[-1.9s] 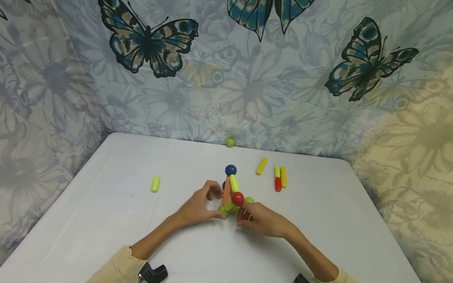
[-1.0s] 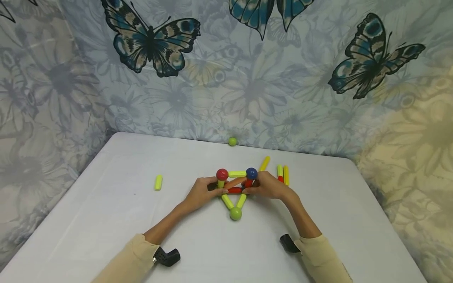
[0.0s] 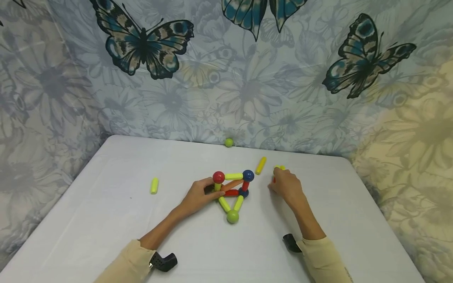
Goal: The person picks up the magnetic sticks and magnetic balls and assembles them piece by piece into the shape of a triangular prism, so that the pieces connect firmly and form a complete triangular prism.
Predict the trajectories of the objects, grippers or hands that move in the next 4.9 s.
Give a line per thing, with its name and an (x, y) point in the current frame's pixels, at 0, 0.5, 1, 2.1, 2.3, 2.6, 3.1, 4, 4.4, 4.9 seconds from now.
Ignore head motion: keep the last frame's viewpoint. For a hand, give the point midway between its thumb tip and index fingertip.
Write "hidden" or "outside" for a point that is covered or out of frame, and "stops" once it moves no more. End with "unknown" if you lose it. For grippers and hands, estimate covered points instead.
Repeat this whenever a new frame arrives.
short red magnetic stick: (273, 184) (272, 184) (249, 206) (228, 209) (228, 209) (234, 211) stops
green magnetic ball: (229, 142) (229, 142) (229, 142) (229, 142) (229, 142) (231, 146) (261, 145) (236, 203) stops
right hand: (280, 183) (278, 188) (254, 209) (246, 139) (236, 145) (238, 151) (261, 149) (237, 212) (242, 204) (279, 175)

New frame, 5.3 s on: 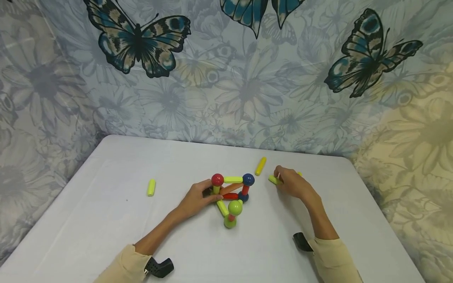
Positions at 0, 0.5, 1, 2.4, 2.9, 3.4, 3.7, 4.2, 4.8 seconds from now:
short red magnetic stick: (232, 218) (232, 217) (232, 218) (232, 215) (233, 215) (232, 216) (231, 215) (230, 214) (239, 209)
green magnetic ball: (235, 208) (236, 207) (235, 208) (237, 206) (237, 206) (237, 206) (235, 205) (235, 205) (243, 199)
short lime magnetic stick: (275, 181) (255, 183) (243, 196) (242, 192) (243, 191) (243, 191) (242, 190) (242, 191) (242, 184)
short lime magnetic stick: (151, 187) (151, 187) (151, 187) (151, 187) (172, 182) (223, 198) (224, 196) (226, 193) (228, 190)
left hand: (227, 194) (227, 194) (227, 195) (180, 172) (184, 183) (228, 198) (231, 198) (234, 198) (227, 196)
right hand: (282, 182) (264, 187) (251, 198) (241, 198) (242, 198) (243, 196) (243, 196) (242, 195) (255, 185)

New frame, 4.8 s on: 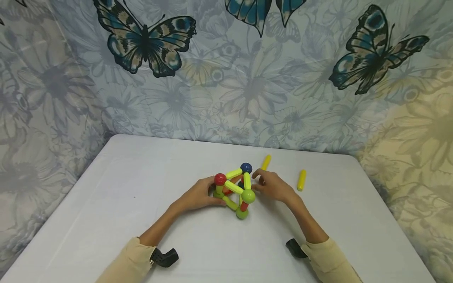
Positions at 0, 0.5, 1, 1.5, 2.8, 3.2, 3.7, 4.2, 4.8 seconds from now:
magnetic stick and ball structure: (235, 190) (234, 181) (235, 180) (235, 180) (236, 181) (237, 173) (241, 179) (241, 180) hidden
short red magnetic stick: (244, 207) (249, 189) (249, 189) (249, 189) hidden (245, 187) (225, 186) (226, 189) hidden
green magnetic ball: (248, 197) (252, 179) (252, 179) (252, 179) (254, 181) (248, 177) (227, 176) (228, 179) hidden
short lime magnetic stick: (247, 182) (242, 169) (242, 169) (242, 168) (244, 169) (247, 164) (243, 177) (244, 179) hidden
short lime magnetic stick: (234, 187) (237, 181) (237, 180) (238, 180) (238, 181) (236, 170) (236, 166) (236, 168) hidden
long yellow magnetic stick: (265, 163) (271, 172) (271, 179) (255, 201) (238, 191) (233, 180) (239, 171) hidden hidden
left hand: (233, 194) (234, 195) (232, 193) (233, 193) (233, 192) (229, 185) (233, 189) (234, 191) unknown
right hand: (259, 183) (272, 182) (280, 185) (271, 207) (254, 196) (254, 195) (289, 189) (310, 193) unknown

